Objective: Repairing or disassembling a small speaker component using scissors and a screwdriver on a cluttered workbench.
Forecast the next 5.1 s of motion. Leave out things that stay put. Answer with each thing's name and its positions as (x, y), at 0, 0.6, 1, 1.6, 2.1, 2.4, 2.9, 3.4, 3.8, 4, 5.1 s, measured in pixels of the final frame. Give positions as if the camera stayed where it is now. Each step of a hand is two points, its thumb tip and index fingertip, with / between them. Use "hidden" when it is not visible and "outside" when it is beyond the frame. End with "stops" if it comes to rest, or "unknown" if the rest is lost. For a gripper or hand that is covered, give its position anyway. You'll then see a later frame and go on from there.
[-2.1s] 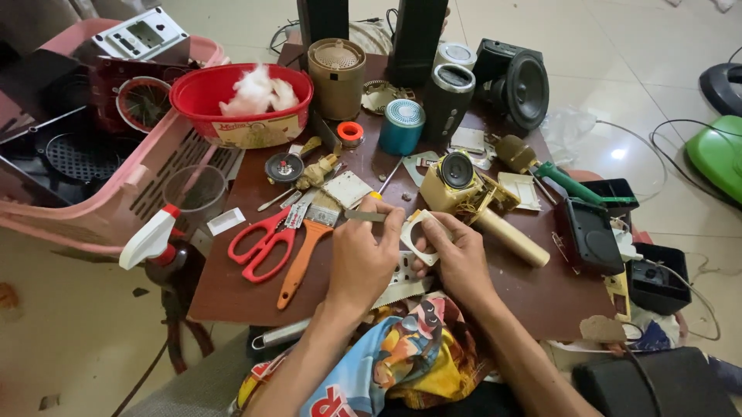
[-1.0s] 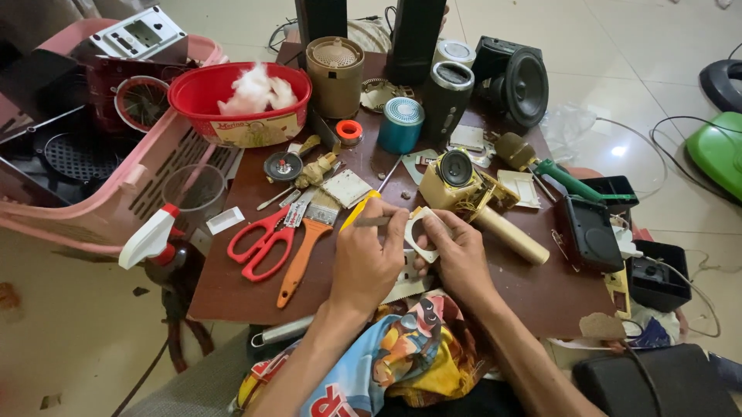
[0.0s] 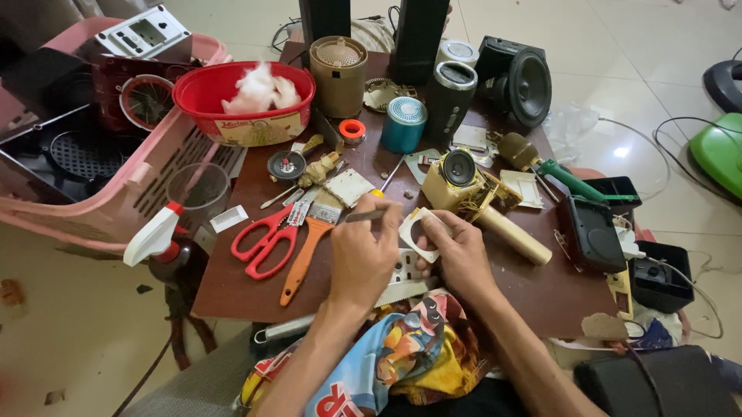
thin flat metal blade: (366, 215) (374, 216) (388, 223) (359, 217) (370, 218) (380, 221) (365, 216) (377, 224) (386, 230) hidden hidden
left hand: (397, 203)/(402, 216) (405, 206)/(403, 217) (411, 212)/(409, 224) (398, 206)/(401, 215) (404, 211)/(402, 219) (406, 213)/(405, 221) (402, 209)/(398, 218) (418, 225)/(421, 225) (417, 220)/(414, 222) (416, 228)/(419, 229) (413, 225)/(418, 224)

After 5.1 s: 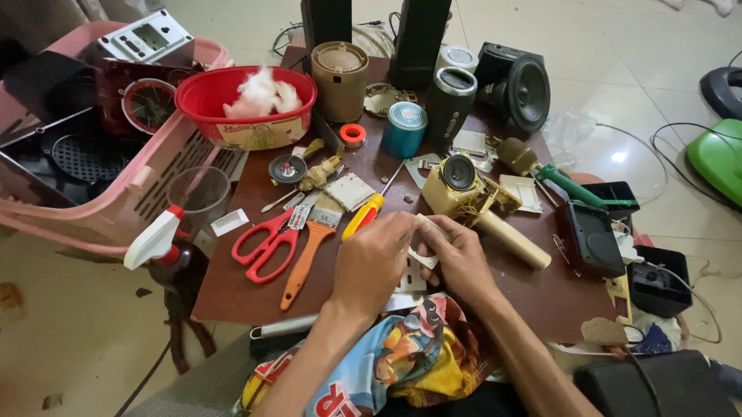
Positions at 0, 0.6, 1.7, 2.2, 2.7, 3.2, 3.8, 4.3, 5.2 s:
white plastic frame with round hole: (423, 243) (423, 244) (419, 247) (420, 260) (416, 255) (421, 249) (430, 239) (426, 239) (423, 248)
thin flat metal blade: hidden (394, 226) (392, 228) (411, 227) (391, 205) (380, 194) (361, 283) (378, 304) (369, 189)
serrated knife with steel handle: (297, 324) (297, 324) (297, 324) (297, 324) (297, 324) (297, 324) (331, 326) (371, 305) (343, 262)
left hand: (413, 229)/(418, 228) (399, 235)/(407, 227) (399, 232)/(405, 229) (405, 236)/(402, 241) (400, 215)/(395, 226) (392, 209)/(390, 232) (353, 326)/(345, 315) (374, 324)/(356, 317) (399, 197)/(394, 232)
right hand: (423, 227)/(411, 222) (423, 228)/(412, 223) (424, 227)/(411, 230) (421, 231)/(420, 252) (422, 231)/(413, 239) (431, 223)/(420, 228) (439, 215)/(429, 218) (435, 216)/(424, 232) (429, 224)/(426, 219)

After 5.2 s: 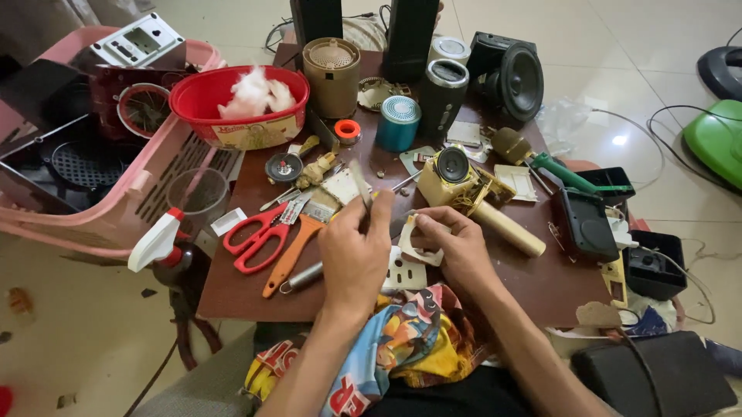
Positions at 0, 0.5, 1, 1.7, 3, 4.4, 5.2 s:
thin flat metal blade: (362, 186) (388, 243) (391, 243) (395, 243) hidden hidden (400, 251)
left hand: (391, 193)/(388, 227) (412, 233)/(410, 222) (415, 239)/(421, 232) (412, 234)/(413, 234) (412, 242)/(414, 247) (417, 232)/(412, 235) (421, 237)/(418, 239)

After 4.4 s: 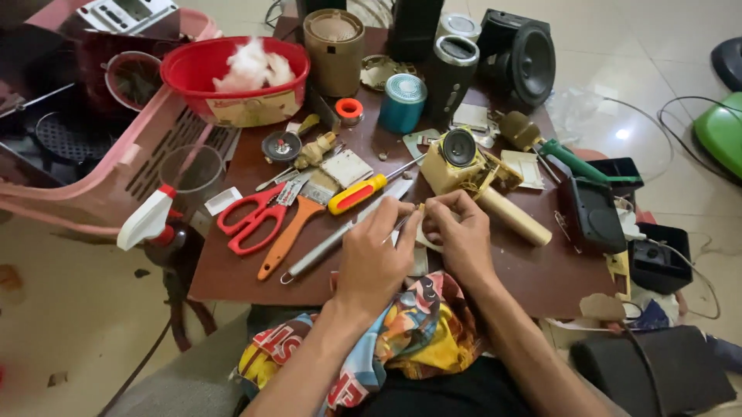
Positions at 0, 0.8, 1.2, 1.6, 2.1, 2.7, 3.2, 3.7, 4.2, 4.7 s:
left hand: (421, 216)/(417, 219) (425, 222)/(422, 224) (420, 226)/(414, 227) (417, 228)/(414, 234) (421, 226)/(416, 230) (423, 228)/(417, 229) (403, 226)/(406, 225) (422, 226)/(415, 229) (416, 224)/(412, 237) (414, 225)/(415, 227)

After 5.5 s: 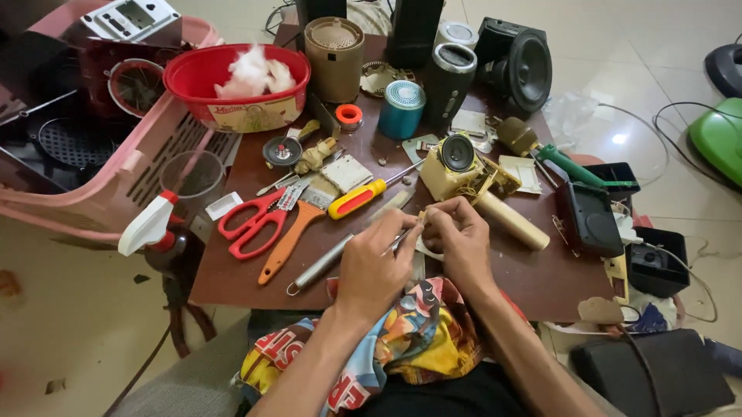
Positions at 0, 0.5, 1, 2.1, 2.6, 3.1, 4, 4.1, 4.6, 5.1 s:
thin flat metal blade: (395, 242) (386, 233) (378, 224) (378, 222) (413, 210) (397, 209) (362, 208) (352, 204) (397, 239) (399, 244)
left hand: (420, 230)/(419, 232) (420, 225)/(416, 232) (410, 212)/(408, 217) (400, 212)/(404, 214) (416, 217)/(414, 222) (409, 221)/(400, 228) (386, 185)/(409, 210) (379, 182)/(398, 213) (423, 227)/(424, 222) (425, 230)/(429, 222)

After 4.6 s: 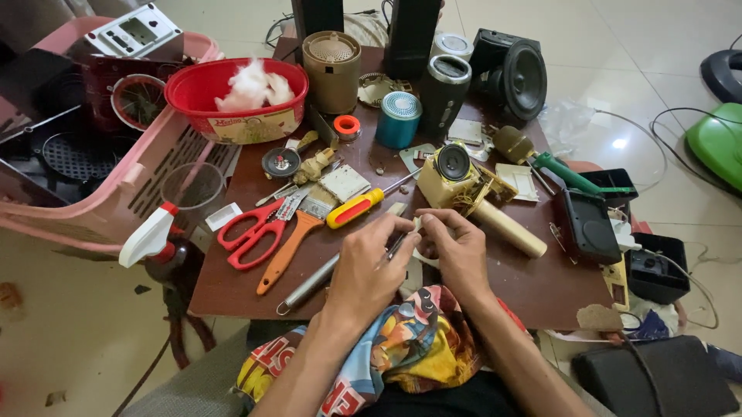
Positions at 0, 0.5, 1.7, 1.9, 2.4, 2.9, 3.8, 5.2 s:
thin flat metal blade: (393, 248) (395, 253) (376, 247) (376, 249) (379, 247) (387, 249) hidden (387, 252)
left hand: (418, 236)/(419, 231) (421, 238)/(425, 231) (408, 230)/(399, 233) (409, 231)/(401, 237) (407, 225)/(402, 234) (419, 229)/(407, 237) stops

